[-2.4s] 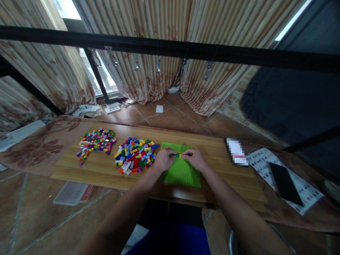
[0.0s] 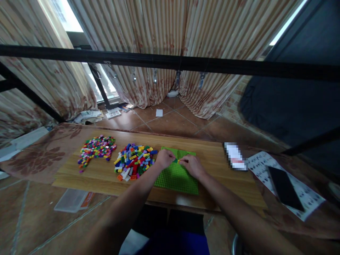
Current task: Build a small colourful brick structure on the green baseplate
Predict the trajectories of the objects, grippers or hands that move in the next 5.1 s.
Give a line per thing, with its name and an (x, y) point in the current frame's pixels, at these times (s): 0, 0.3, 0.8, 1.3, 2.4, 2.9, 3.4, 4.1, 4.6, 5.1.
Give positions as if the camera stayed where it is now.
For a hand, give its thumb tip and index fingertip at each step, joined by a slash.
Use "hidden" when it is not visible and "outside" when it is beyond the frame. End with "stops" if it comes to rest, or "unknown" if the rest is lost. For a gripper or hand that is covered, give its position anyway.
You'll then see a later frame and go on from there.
right hand: (180, 162)/(179, 163) (179, 162)/(178, 164) (180, 162)/(178, 161) (183, 163)/(182, 159) (177, 159)/(179, 158) (177, 159)/(179, 158) (177, 160)/(179, 159) (176, 160)/(177, 160) (185, 160)/(183, 157) (181, 164)/(180, 163)

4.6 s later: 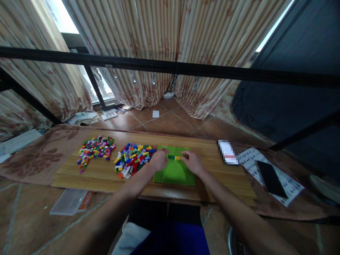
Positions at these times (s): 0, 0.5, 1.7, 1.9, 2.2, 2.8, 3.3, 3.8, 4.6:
left hand: (167, 159)/(170, 154) (169, 160)/(171, 159) (173, 176)/(174, 162) (173, 175)/(174, 162) (174, 175)/(175, 163) (145, 191)/(149, 181) (133, 190)/(137, 181) (129, 187)/(132, 179) (128, 164)/(129, 164)
right hand: (182, 157)/(180, 154) (179, 161)/(178, 160) (180, 172)/(181, 162) (179, 172)/(180, 162) (180, 172)/(181, 162) (166, 176)/(166, 168) (142, 175)/(140, 171) stops

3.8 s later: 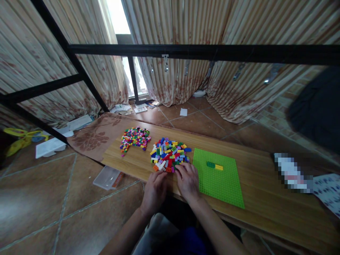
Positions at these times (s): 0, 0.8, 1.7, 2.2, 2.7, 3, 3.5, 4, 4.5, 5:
red brick: (170, 164) (170, 164) (205, 184) (204, 193) (204, 205) (204, 207) (203, 203) (196, 181) (205, 201) (214, 191)
long red brick: hidden hidden hidden hidden hidden hidden (167, 159) (188, 173) (197, 192) (172, 156)
left hand: (165, 181)/(168, 174) (164, 157)/(164, 157) (207, 188)/(207, 187) (174, 180)/(174, 175) (161, 171)/(159, 163) (172, 167)/(169, 159) (166, 162)/(165, 162) (189, 178)/(187, 176) (198, 192)/(196, 200) (178, 170)/(175, 173)
right hand: (177, 170)/(174, 167) (179, 170)/(174, 168) (207, 192)/(207, 179) (207, 197)/(204, 185) (201, 198)/(195, 190) (200, 200)/(194, 192) (199, 199)/(193, 192) (190, 177)/(186, 171) (194, 199)/(190, 189) (214, 192)/(208, 189)

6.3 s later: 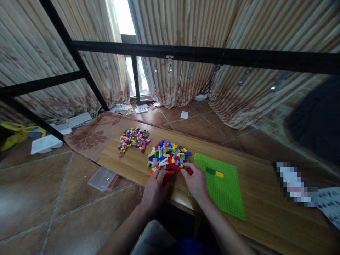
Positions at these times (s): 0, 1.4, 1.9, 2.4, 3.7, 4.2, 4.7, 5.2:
red brick: (189, 171) hidden hidden hidden hidden hidden hidden (245, 202)
blue brick: hidden (209, 176) (211, 175) (212, 175) (212, 176) (210, 177) (210, 177) (216, 177)
left hand: (168, 183)/(171, 174) (205, 182)/(208, 172) (207, 180)/(212, 172) (207, 180)/(211, 172) (208, 173)/(208, 165) (208, 174)/(207, 168) (207, 174)/(207, 171) (214, 176)/(214, 178)
right hand: (184, 168)/(182, 165) (215, 184)/(213, 178) (214, 182)/(211, 178) (216, 181)/(213, 176) (215, 178)/(212, 177) (214, 177)/(210, 175) (213, 178)/(209, 176) (242, 205)/(240, 187)

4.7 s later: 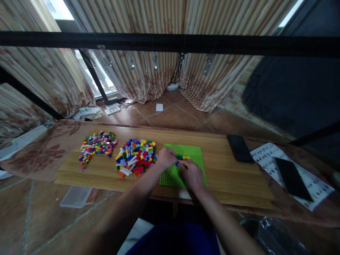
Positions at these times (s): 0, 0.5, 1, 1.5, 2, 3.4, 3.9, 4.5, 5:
red brick: hidden (201, 178) (192, 190) (188, 186) (186, 166) (185, 159) stops
left hand: (175, 162)/(175, 158) (176, 162)/(177, 164) (192, 187)/(191, 183) (186, 183)/(182, 180) (179, 170)/(177, 166) (182, 171)/(180, 160) (182, 170)/(181, 160) (181, 173)/(179, 159) (168, 185)/(168, 173)
right hand: (179, 163)/(177, 162) (198, 181)/(198, 165) (188, 191)/(192, 167) (192, 190)/(189, 185) (192, 169)/(187, 168) (190, 158)/(193, 156) (189, 158)/(191, 157) (200, 157)/(198, 156) (197, 178)/(198, 169)

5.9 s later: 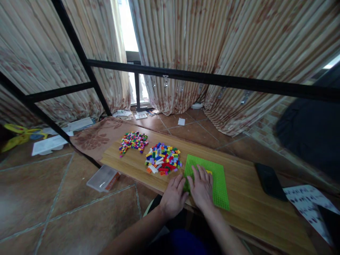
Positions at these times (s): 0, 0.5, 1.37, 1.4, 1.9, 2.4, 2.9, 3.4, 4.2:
red brick: (170, 166) (170, 166) (199, 198) (200, 198) (206, 176) stops
left hand: (187, 195)/(188, 180) (179, 200)/(184, 191) (195, 197)/(199, 198) (196, 197)/(200, 198) (195, 178)/(199, 172) (200, 181)/(203, 173) (200, 181)/(203, 173) stops
right hand: (189, 176)/(191, 167) (173, 167)/(172, 168) (203, 202)/(198, 198) (204, 201)/(199, 198) (212, 178)/(209, 177) (211, 177)/(209, 175) (213, 174)/(211, 174) (211, 174)/(211, 174) (216, 172)/(214, 174)

